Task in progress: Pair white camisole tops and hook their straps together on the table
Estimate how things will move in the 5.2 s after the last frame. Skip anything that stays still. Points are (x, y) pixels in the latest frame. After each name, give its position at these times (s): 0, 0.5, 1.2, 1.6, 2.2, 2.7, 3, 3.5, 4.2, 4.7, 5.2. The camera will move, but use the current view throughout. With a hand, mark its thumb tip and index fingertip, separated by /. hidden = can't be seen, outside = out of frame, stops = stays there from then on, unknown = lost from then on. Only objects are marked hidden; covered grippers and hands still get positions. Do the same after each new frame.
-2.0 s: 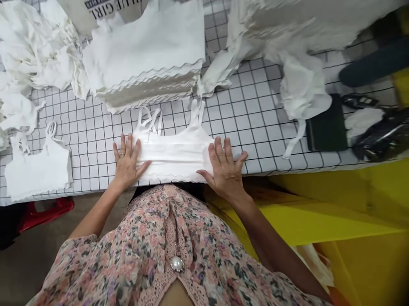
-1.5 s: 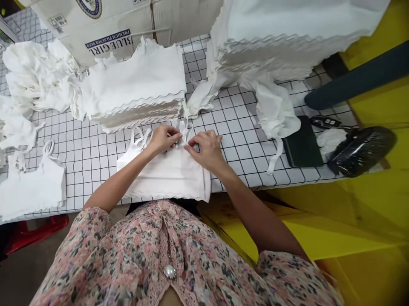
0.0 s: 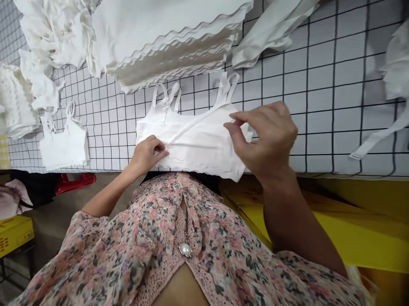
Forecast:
left hand: (167, 152)/(162, 151) (209, 126)/(193, 134) (210, 119)/(205, 126) (201, 131)/(194, 129) (202, 131)/(199, 135) (199, 132)/(199, 136) (199, 132)/(202, 137) (200, 132)/(202, 137) (199, 134)/(201, 137) (199, 135)/(202, 136) (197, 132)/(203, 133)
right hand: (223, 124)/(223, 122) (187, 141)/(195, 141) (205, 123)/(201, 112) (215, 117)/(214, 120) (209, 130)/(207, 129) (211, 132)/(205, 133) stops

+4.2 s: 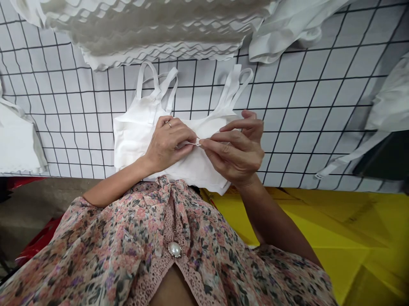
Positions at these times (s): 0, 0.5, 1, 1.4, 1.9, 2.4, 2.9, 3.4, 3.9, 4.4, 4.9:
left hand: (189, 140)/(191, 144) (188, 141)/(191, 144) (188, 141)/(195, 143) (194, 142)/(200, 142) (199, 145)/(192, 139) (196, 144)/(197, 146) (198, 147)/(197, 151) (200, 147)/(202, 154) (196, 146)/(199, 152) (205, 151)/(205, 146) (203, 142)/(200, 145)
right hand: (203, 144)/(198, 147) (203, 144)/(200, 148) (203, 142)/(197, 144) (208, 142)/(208, 140) (212, 142)/(210, 148) (208, 152)/(206, 153) (207, 156)/(226, 148) (204, 153)/(222, 144) (204, 148)/(224, 145) (210, 139)/(208, 145) (204, 137)/(204, 143)

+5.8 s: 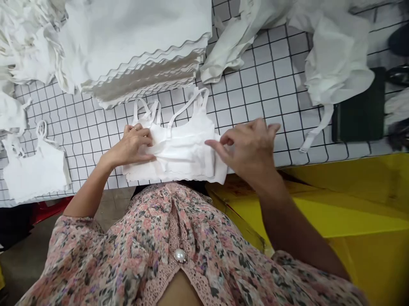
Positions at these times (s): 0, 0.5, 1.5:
left hand: (156, 157)/(149, 152) (142, 157)/(137, 149) (139, 167)/(138, 168)
right hand: (207, 138)/(221, 146) (214, 156)/(225, 164) (225, 161)/(224, 167)

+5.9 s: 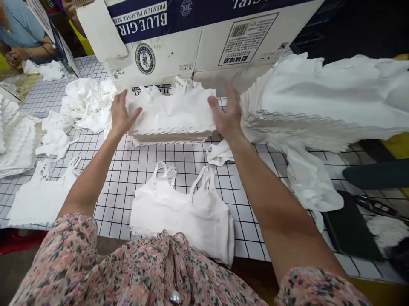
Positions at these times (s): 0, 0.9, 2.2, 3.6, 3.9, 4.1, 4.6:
layered white camisole tops: (181, 217) (181, 217) (188, 214) (190, 217) (196, 152) (187, 173) (178, 198)
tall stack of white scallop-edged camisoles: (171, 112) (176, 120) stops
left hand: (146, 110)/(133, 91) (155, 149)/(149, 128) (147, 207)/(136, 206) (153, 190)/(149, 188) (138, 132)/(135, 130) (141, 160)/(137, 157) (136, 188)/(131, 180)

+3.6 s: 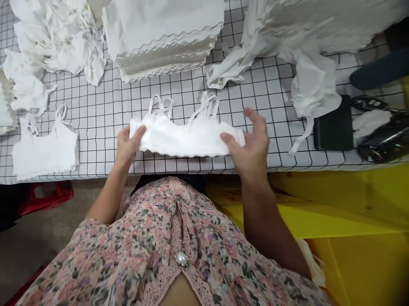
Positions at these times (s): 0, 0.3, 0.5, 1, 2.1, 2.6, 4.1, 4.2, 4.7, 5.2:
layered white camisole tops: (185, 138) (190, 55) (181, 86) (174, 129) stops
left hand: (148, 123)/(144, 127) (118, 44)/(114, 47) (129, 91)/(124, 92) (130, 131)/(124, 125) (136, 122)/(133, 121) (132, 132)/(126, 133) (195, 125)/(193, 128) (197, 124)/(195, 129) (141, 137)/(133, 128) (134, 137)/(132, 138)

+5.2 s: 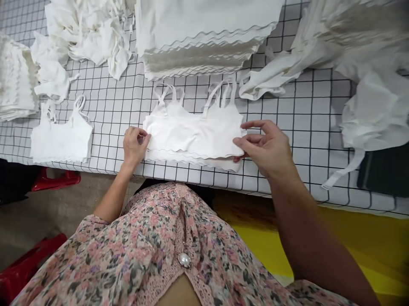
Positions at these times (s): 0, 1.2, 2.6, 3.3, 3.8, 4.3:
left hand: (148, 136)/(145, 137) (146, 131)/(146, 128) (153, 133)/(149, 129) (149, 131)/(143, 133) (156, 129)/(149, 134) (150, 127)/(144, 133)
right hand: (229, 142)/(240, 132) (242, 134)/(249, 131) (231, 137)/(236, 138) (246, 138)/(251, 137) (246, 142)/(250, 148) (239, 139)/(241, 146)

